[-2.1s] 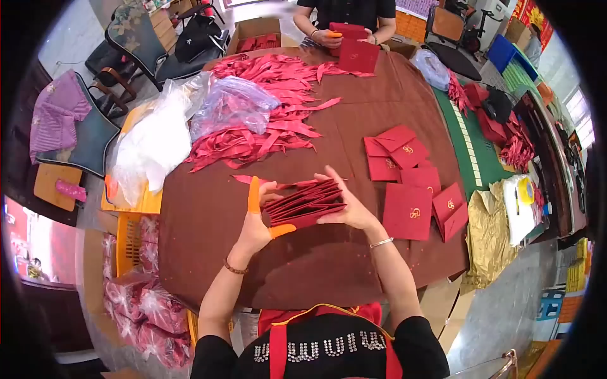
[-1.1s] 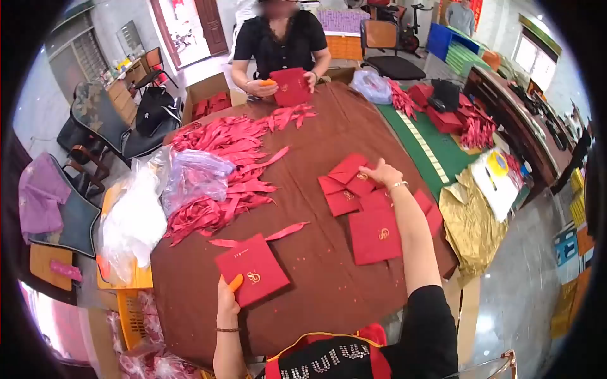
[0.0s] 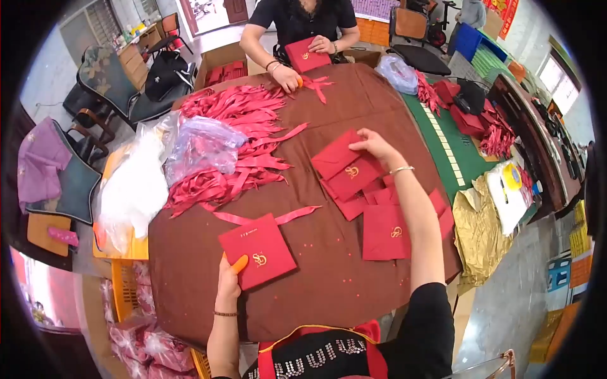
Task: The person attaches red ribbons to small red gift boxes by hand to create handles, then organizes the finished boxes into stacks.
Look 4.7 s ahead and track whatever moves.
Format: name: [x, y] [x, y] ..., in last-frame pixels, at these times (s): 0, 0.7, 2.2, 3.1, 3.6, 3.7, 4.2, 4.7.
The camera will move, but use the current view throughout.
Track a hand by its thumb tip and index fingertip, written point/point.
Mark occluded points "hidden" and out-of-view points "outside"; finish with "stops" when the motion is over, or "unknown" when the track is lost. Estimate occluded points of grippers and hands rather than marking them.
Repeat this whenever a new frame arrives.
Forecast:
stack of flat red gift boxes: [258, 251] [259, 259] [248, 258] [259, 250] [281, 239] [278, 245] [271, 241] [271, 241]
red gift box with gold logo: [347, 165] [315, 269] [251, 263] hidden hidden hidden hidden hidden
red gift box with gold logo: [348, 202] [348, 202] [348, 187] [294, 215] hidden hidden hidden hidden
left hand: [245, 257]/[238, 242] [251, 257]/[249, 240] [239, 265]/[215, 229] [245, 237]/[232, 219] [268, 263]/[238, 218] [270, 267]/[243, 225] [266, 256]/[248, 237] [262, 248]/[253, 234]
right hand: [351, 146]/[351, 137] [327, 234]/[322, 237] [336, 211]/[331, 176] [312, 206]/[311, 187] [291, 247]/[316, 198] [290, 253]/[306, 209] [299, 252]/[309, 216] [358, 255]/[364, 236]

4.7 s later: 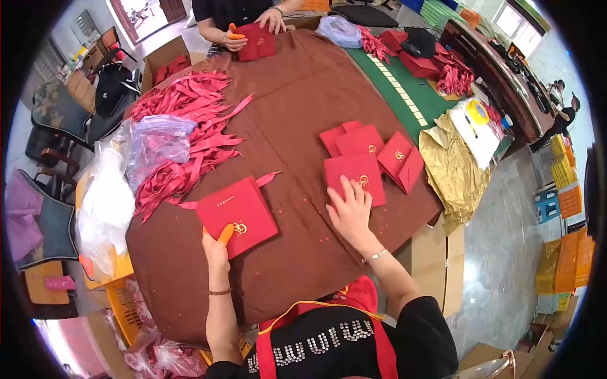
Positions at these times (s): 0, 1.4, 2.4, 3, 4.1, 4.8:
stack of flat red gift boxes: [237, 217] [235, 223] [243, 223] [239, 221] [243, 223] [238, 233]
red gift box with gold logo: [355, 181] [264, 227] [242, 225] hidden hidden hidden
red gift box with gold logo: [360, 143] [360, 143] [355, 141] [249, 219] [242, 223] hidden
red gift box with gold logo: [336, 136] [336, 136] [336, 136] [336, 136] [361, 137] [243, 208]
left hand: [229, 225]/[218, 214] [226, 224]/[209, 202] [230, 226]/[219, 207] [211, 218]/[217, 212] [228, 227]/[218, 209] [223, 226]/[214, 210]
right hand: [328, 211]/[329, 190] [260, 202]/[243, 186] [364, 160]/[365, 131] [238, 207]/[226, 192] [357, 127]/[347, 108] [274, 225]/[276, 183]

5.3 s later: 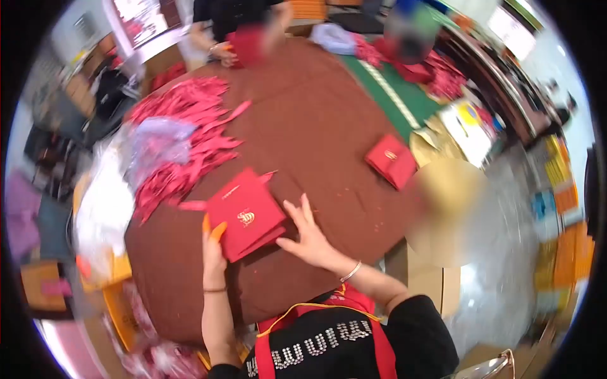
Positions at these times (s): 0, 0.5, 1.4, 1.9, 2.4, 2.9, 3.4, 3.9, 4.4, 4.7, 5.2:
stack of flat red gift boxes: [247, 218] [248, 217] [240, 222] [237, 221] [245, 218] [246, 215] [253, 207] [254, 206] [255, 217] [241, 232] [240, 211]
red gift box with gold logo: [245, 213] [246, 212] [233, 220] [228, 223] hidden hidden hidden hidden hidden hidden hidden
red gift box with gold logo: [392, 160] [392, 161] [274, 193] [280, 213] [248, 213] [248, 216] hidden hidden hidden hidden hidden
left hand: [224, 224]/[215, 208] [226, 227]/[212, 208] [225, 227]/[207, 211] [217, 225]/[218, 211] [225, 222]/[217, 210] [231, 231]/[210, 215] [245, 231]/[233, 182] [254, 237]/[240, 187] [255, 237]/[236, 202] [240, 264]/[196, 213] [241, 232]/[194, 199]
right hand: [282, 241]/[288, 204] [395, 183]/[388, 156] [298, 167]/[291, 163] [251, 168]/[250, 166] [233, 170]/[232, 152] [250, 203]/[266, 170] [274, 208]/[292, 164] [272, 226]/[257, 159] [265, 238]/[261, 166] [264, 238]/[245, 202] [263, 226]/[246, 182]

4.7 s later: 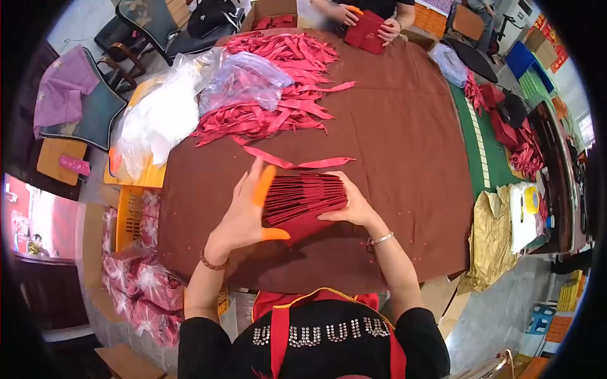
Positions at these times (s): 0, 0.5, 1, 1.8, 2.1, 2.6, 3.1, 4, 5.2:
stack of flat red gift boxes: [303, 204] [310, 182] [317, 192] [312, 182] [312, 177] [311, 171] [320, 198] [312, 213] [339, 221]
left hand: [287, 234]/[272, 166] [300, 203]/[268, 149] [284, 190]/[280, 166] [297, 186]/[286, 163] [294, 190]/[288, 164] [305, 188]/[292, 166] [283, 190]/[271, 143] [299, 217]/[292, 180] [291, 202]/[295, 177]
right hand: [321, 220]/[319, 177] [325, 209]/[329, 159] [329, 188]/[335, 169] [322, 201]/[333, 155] [320, 206]/[348, 142] [320, 187]/[329, 153] [330, 198]/[324, 166] [317, 212]/[317, 174] [353, 199]/[325, 194]

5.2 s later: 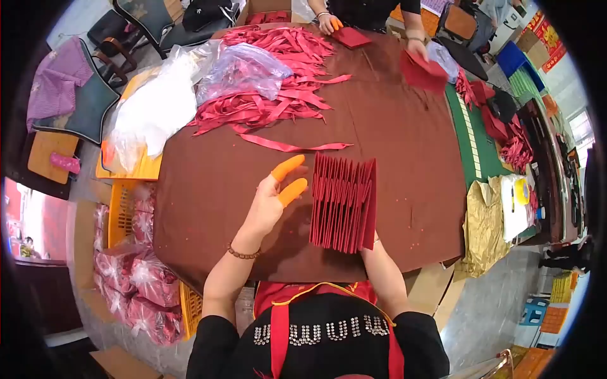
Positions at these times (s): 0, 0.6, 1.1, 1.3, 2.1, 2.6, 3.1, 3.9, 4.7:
stack of flat red gift boxes: [343, 204] [345, 220] [338, 223] [337, 224] [327, 228] [317, 199] [290, 193] [240, 170] [280, 149]
red ribbon: [294, 148] [294, 148] [294, 148] [294, 148] [294, 148] [294, 148] [294, 148] [296, 153] [380, 156]
left hand: [299, 183]/[302, 160] [321, 183]/[328, 169] [322, 188]/[324, 177] [322, 187]/[324, 174] [326, 194]/[318, 163] [295, 180]/[274, 151] [259, 188]/[256, 170] [223, 180]/[214, 161] [265, 149]/[256, 133]
right hand: [356, 182]/[329, 178] [355, 185]/[329, 187] [342, 196]/[324, 197] [339, 198]/[322, 197] [338, 198]/[321, 196] [335, 186]/[325, 181] [303, 178]/[307, 164] [312, 158]/[316, 146] [380, 144]/[380, 133]

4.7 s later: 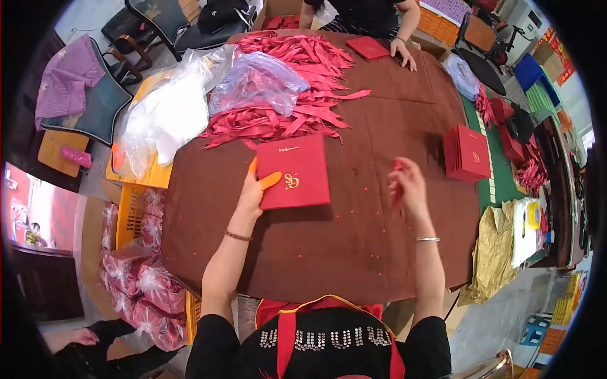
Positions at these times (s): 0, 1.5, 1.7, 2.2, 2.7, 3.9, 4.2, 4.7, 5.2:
stack of flat red gift boxes: [293, 172] [324, 208] [320, 212] [321, 198] [334, 186] [326, 188] [326, 188] [326, 185] [328, 193]
red ribbon: [396, 185] [378, 174] [376, 176] [384, 197] [383, 177] [322, 174] [290, 175] [218, 197] [263, 229]
left hand: [277, 173]/[269, 153] [281, 181]/[272, 157] [273, 242]/[275, 228] [303, 185]/[287, 166] [314, 169]/[296, 156] [328, 204]/[348, 195] [304, 218]/[318, 213] [188, 150]/[190, 135] [270, 198]/[274, 187]
right hand: [397, 172]/[397, 159] [342, 185]/[349, 174] [340, 190]/[348, 178] [337, 208]/[353, 191] [349, 180]/[354, 165] [354, 131]/[305, 138] [321, 139]/[274, 153] [316, 158]/[315, 142] [329, 167]/[327, 150]

